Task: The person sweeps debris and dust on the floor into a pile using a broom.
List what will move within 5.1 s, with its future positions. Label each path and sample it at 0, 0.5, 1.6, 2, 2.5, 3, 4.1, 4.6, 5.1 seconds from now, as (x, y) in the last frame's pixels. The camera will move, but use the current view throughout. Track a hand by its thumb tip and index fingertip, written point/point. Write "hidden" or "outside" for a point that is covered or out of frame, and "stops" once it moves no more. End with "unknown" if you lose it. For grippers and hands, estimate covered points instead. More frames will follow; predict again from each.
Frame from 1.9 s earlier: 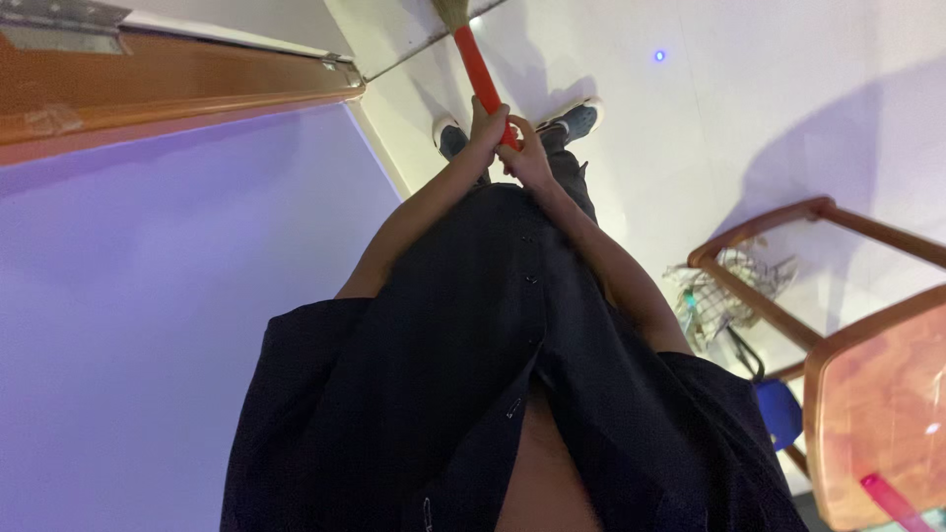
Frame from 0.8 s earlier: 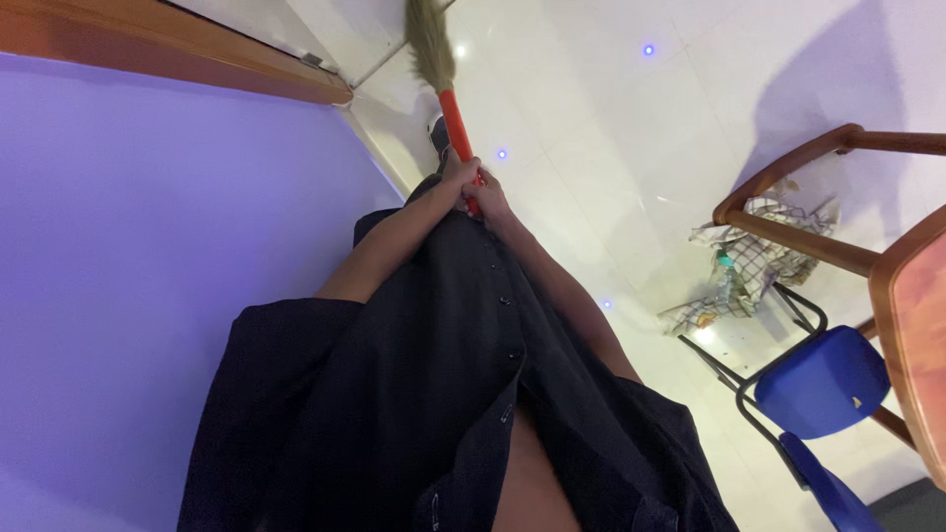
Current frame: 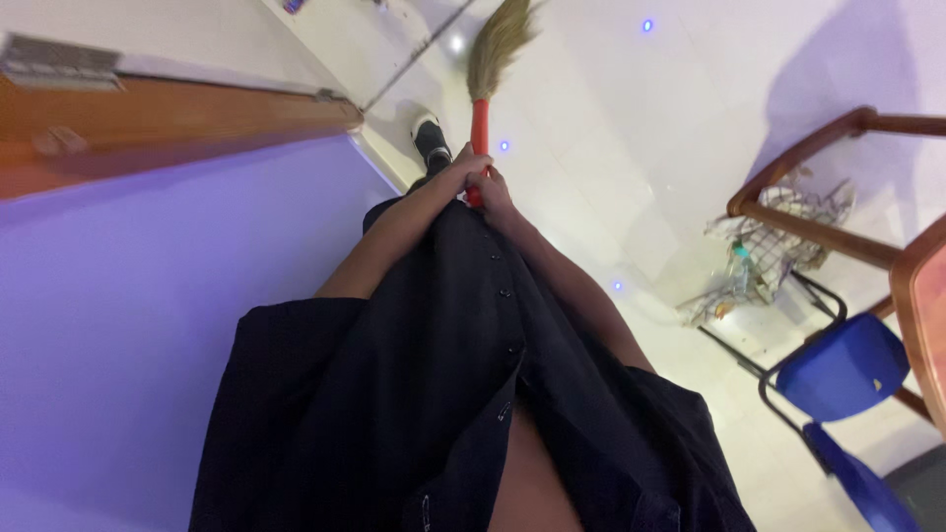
grass broom with red handle: (480, 106) outside outside outside outside (419, 78) outside outside outside
left hand: (504, 149)/(491, 139) (432, 47)/(399, 19) outside outside outside (468, 66)/(462, 82) outside outside outside
right hand: (468, 178)/(471, 168) (419, 90)/(426, 61) outside outside (467, 44)/(459, 14) (489, 105)/(480, 84) outside outside outside

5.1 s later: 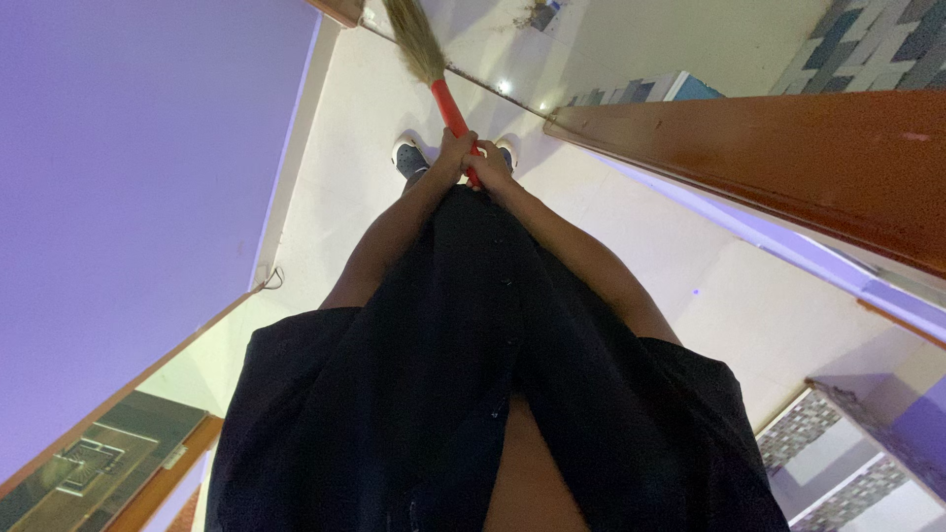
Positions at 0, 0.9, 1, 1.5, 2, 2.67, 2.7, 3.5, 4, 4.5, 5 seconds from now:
grass broom with red handle: (442, 92) (528, 31) (507, 22) (415, 28) outside outside outside outside outside outside outside
left hand: (479, 124)/(463, 122) (530, 103)/(520, 70) (512, 101)/(491, 70) (460, 64)/(441, 61) (479, 32)/(475, 17) outside outside (468, 6)/outside outside outside outside
right hand: (464, 163)/(474, 144) (496, 142)/(525, 115) (488, 138)/(511, 108) (448, 107)/(453, 91) (444, 62)/(470, 49) (412, 35)/(428, 14) (410, 35)/(426, 15) (433, 39)/(465, 30) (410, 15)/outside outside outside

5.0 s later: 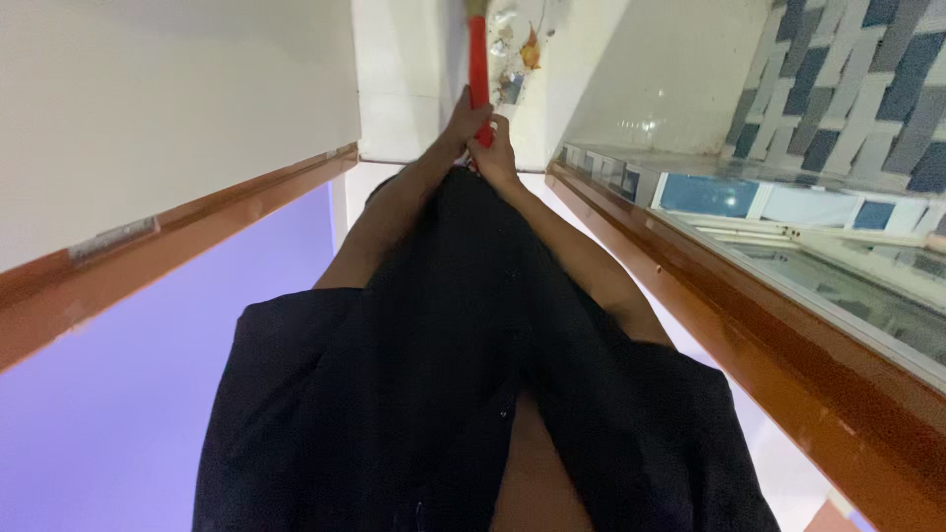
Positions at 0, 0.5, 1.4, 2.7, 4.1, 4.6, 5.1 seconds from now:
grass broom with red handle: (477, 38) (464, 34) outside outside outside outside outside
left hand: (497, 98)/(488, 83) (500, 75)/(492, 77) outside outside outside outside outside
right hand: (470, 140)/(488, 116) (476, 104)/(485, 94) outside outside outside outside outside

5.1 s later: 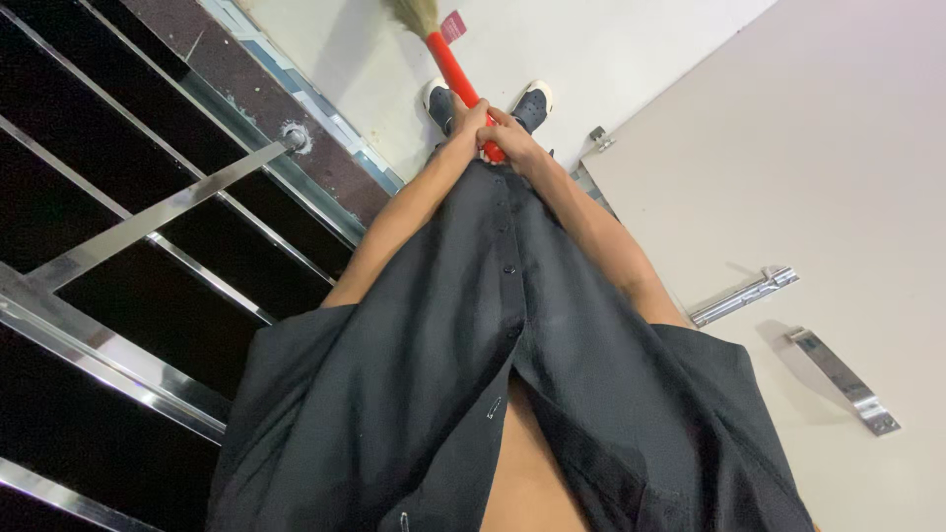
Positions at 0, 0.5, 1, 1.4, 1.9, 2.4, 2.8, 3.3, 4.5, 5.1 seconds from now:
grass broom with red handle: (442, 52) (512, 34) (443, 76) (428, 111) (387, 152) (364, 109) (483, 115) (584, 93) (659, 51) outside
left hand: (486, 95)/(454, 81) (527, 93)/(508, 62) (477, 126)/(454, 104) (458, 145)/(435, 117) (394, 195)/(399, 200) (424, 153)/(396, 140) (496, 150)/(480, 105) (579, 144)/(580, 118) (644, 102)/(639, 50) (612, 43)/(591, 11)
right hand: (479, 138)/(471, 112) (503, 134)/(515, 96) (457, 172)/(458, 139) (427, 192)/(443, 157) (400, 205)/(408, 188) (401, 199)/(397, 175) (452, 186)/(478, 158) (533, 163)/(558, 144) (592, 127)/(619, 109) (585, 72)/(587, 52)

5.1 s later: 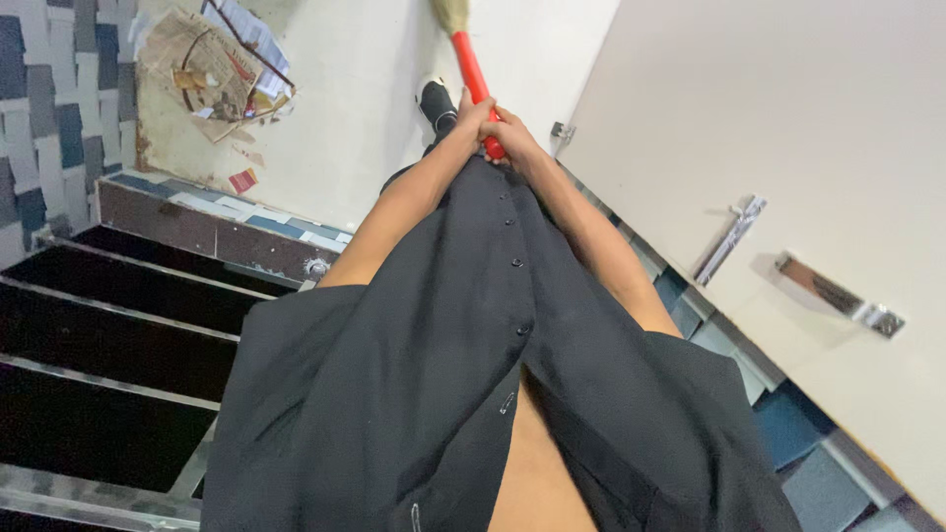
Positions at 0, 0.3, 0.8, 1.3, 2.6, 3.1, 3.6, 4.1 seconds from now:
grass broom with red handle: (464, 49) (367, 36) outside outside outside outside outside outside
left hand: (497, 91)/(469, 73) (435, 67)/(395, 70) (487, 27)/(458, 2) (539, 4)/outside (619, 15)/outside outside outside (614, 14)/outside
right hand: (482, 131)/(479, 111) (444, 107)/(432, 82) (468, 67)/(482, 37) (518, 35)/(526, 19) (584, 37)/(609, 18) (553, 37)/(566, 6) (556, 39)/(559, 5) (571, 31)/(587, 23)

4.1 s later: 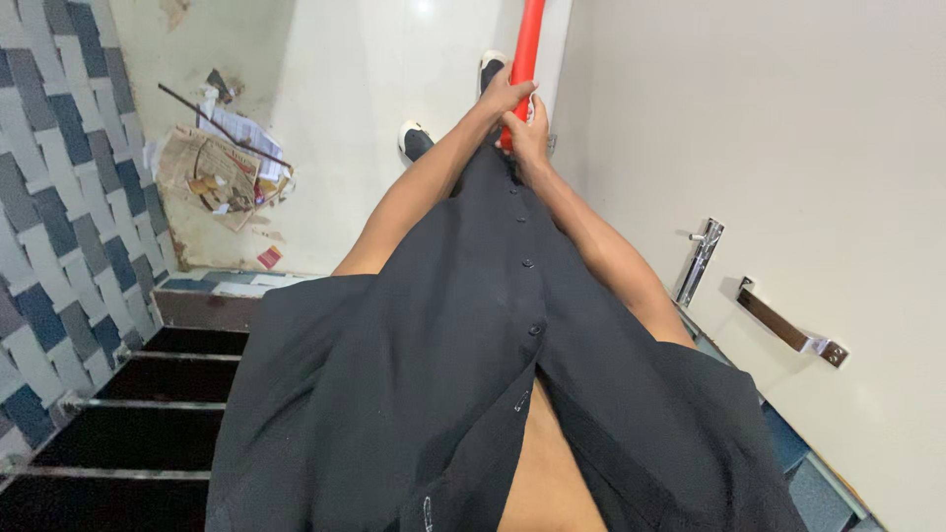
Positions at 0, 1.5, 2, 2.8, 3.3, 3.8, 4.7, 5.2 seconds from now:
grass broom with red handle: (531, 27) (473, 37) (417, 27) (427, 21) (372, 9) outside (368, 1) (327, 34)
left hand: (541, 78)/(533, 62) (498, 81)/(464, 51) (446, 86)/(431, 70) (451, 81)/(431, 54) (417, 69)/(386, 50) (437, 76)/(424, 52) (411, 69)/(399, 55) (388, 79)/(359, 78)
right hand: (503, 113)/(518, 95) (479, 118)/(489, 86) (424, 123)/(423, 104) (423, 121)/(428, 92) (411, 118)/(411, 86) (409, 114)/(423, 80) (395, 113)/(401, 77) (394, 126)/(391, 92)

